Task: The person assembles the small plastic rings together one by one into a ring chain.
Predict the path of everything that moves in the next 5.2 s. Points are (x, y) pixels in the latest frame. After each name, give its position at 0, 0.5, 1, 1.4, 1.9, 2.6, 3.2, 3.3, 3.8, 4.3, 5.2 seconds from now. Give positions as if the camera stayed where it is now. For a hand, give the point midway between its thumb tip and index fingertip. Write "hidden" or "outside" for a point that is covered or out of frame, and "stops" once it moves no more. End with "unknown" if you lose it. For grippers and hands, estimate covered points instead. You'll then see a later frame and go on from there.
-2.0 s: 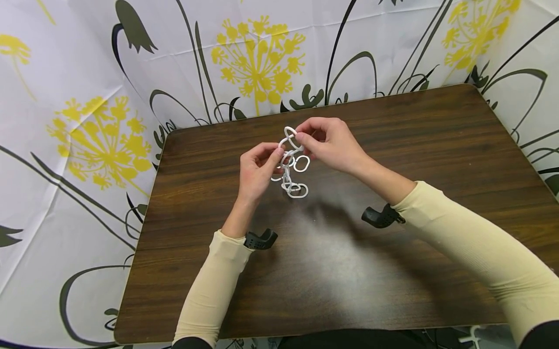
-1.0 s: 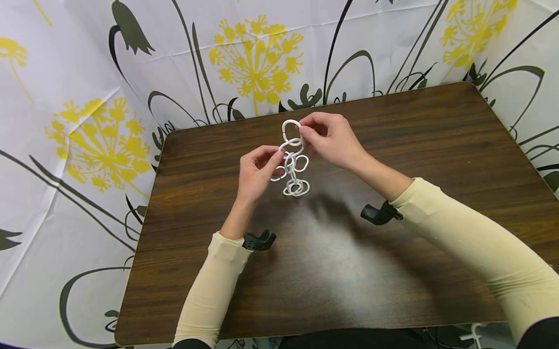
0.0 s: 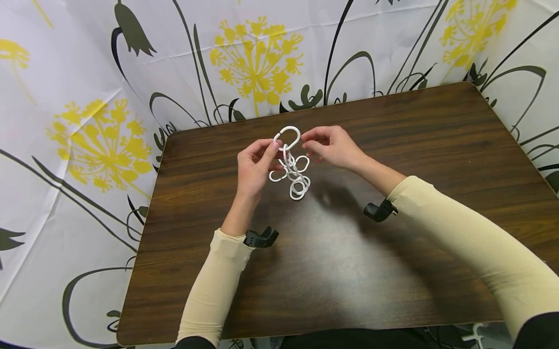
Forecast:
white plastic ring chain: (292, 165) (293, 166) (292, 167) (290, 167) (289, 168) (292, 169) (294, 168) (295, 169) (297, 167) (301, 166) (303, 165)
white plastic ring: (301, 163) (301, 163) (324, 171) (317, 142) (291, 126) (285, 135) (291, 130) (294, 128) (296, 123) (300, 125) (301, 127)
left hand: (269, 145) (270, 146) (270, 148) (268, 147) (268, 147) (271, 148) (274, 149) (274, 149) (276, 153) (262, 170) (262, 174)
right hand: (292, 145) (303, 172) (317, 177) (309, 145) (289, 125) (280, 136) (283, 131) (286, 128) (291, 124) (294, 126) (297, 128)

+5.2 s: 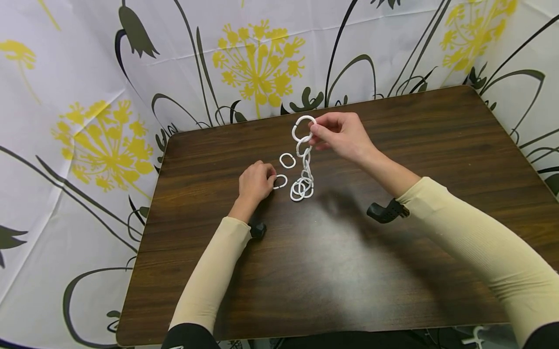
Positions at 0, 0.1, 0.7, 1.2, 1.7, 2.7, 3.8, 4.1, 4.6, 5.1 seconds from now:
white plastic ring: (279, 181) (277, 179) (270, 138) (278, 128) (283, 131) (288, 118) (299, 122) stops
white plastic ring: (287, 160) (287, 160) (287, 160) (287, 160) (287, 160) (287, 160) (287, 160) (287, 160) (284, 166) (276, 154)
left hand: (264, 176) (261, 172) (257, 142) (264, 130) (268, 132) (274, 127) (275, 164) (277, 167) (273, 170) (264, 145)

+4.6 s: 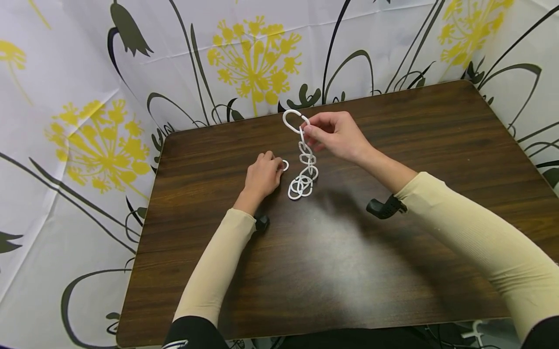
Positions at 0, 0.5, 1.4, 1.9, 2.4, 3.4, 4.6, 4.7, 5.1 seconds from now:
white plastic ring chain: (306, 163) (305, 163) (304, 163) (304, 163) (303, 162) (295, 158) (290, 169) (289, 171) (289, 179)
white plastic ring: (303, 136) (302, 137) (300, 139) (299, 142) (299, 142) (292, 140) (278, 149) (274, 150) (260, 165)
white plastic ring: (296, 121) (295, 122) (294, 123) (295, 126) (296, 127) (289, 126) (272, 136) (269, 138) (251, 155)
white plastic ring: (282, 165) (274, 153) (290, 118) (292, 115) (291, 120) (284, 113) (263, 125) (259, 127) (239, 147)
left hand: (271, 168) (262, 143) (274, 108) (276, 105) (275, 109) (269, 107) (250, 119) (246, 121) (227, 141)
right hand: (293, 132) (292, 132) (290, 134) (290, 136) (291, 136) (295, 140) (310, 207) (314, 205) (336, 192)

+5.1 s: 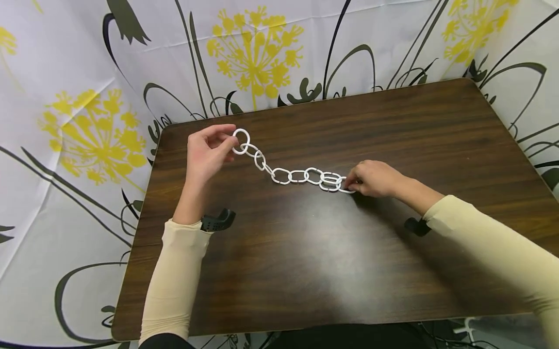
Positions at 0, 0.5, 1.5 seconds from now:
white plastic ring chain: (289, 175) (303, 181) (308, 182)
white plastic ring: (259, 160) (270, 181) (266, 193)
white plastic ring: (251, 150) (252, 177) (249, 196)
white plastic ring: (240, 142) (238, 173) (234, 196)
left hand: (226, 135) (225, 166) (221, 191)
right hand: (336, 189) (355, 180) (371, 164)

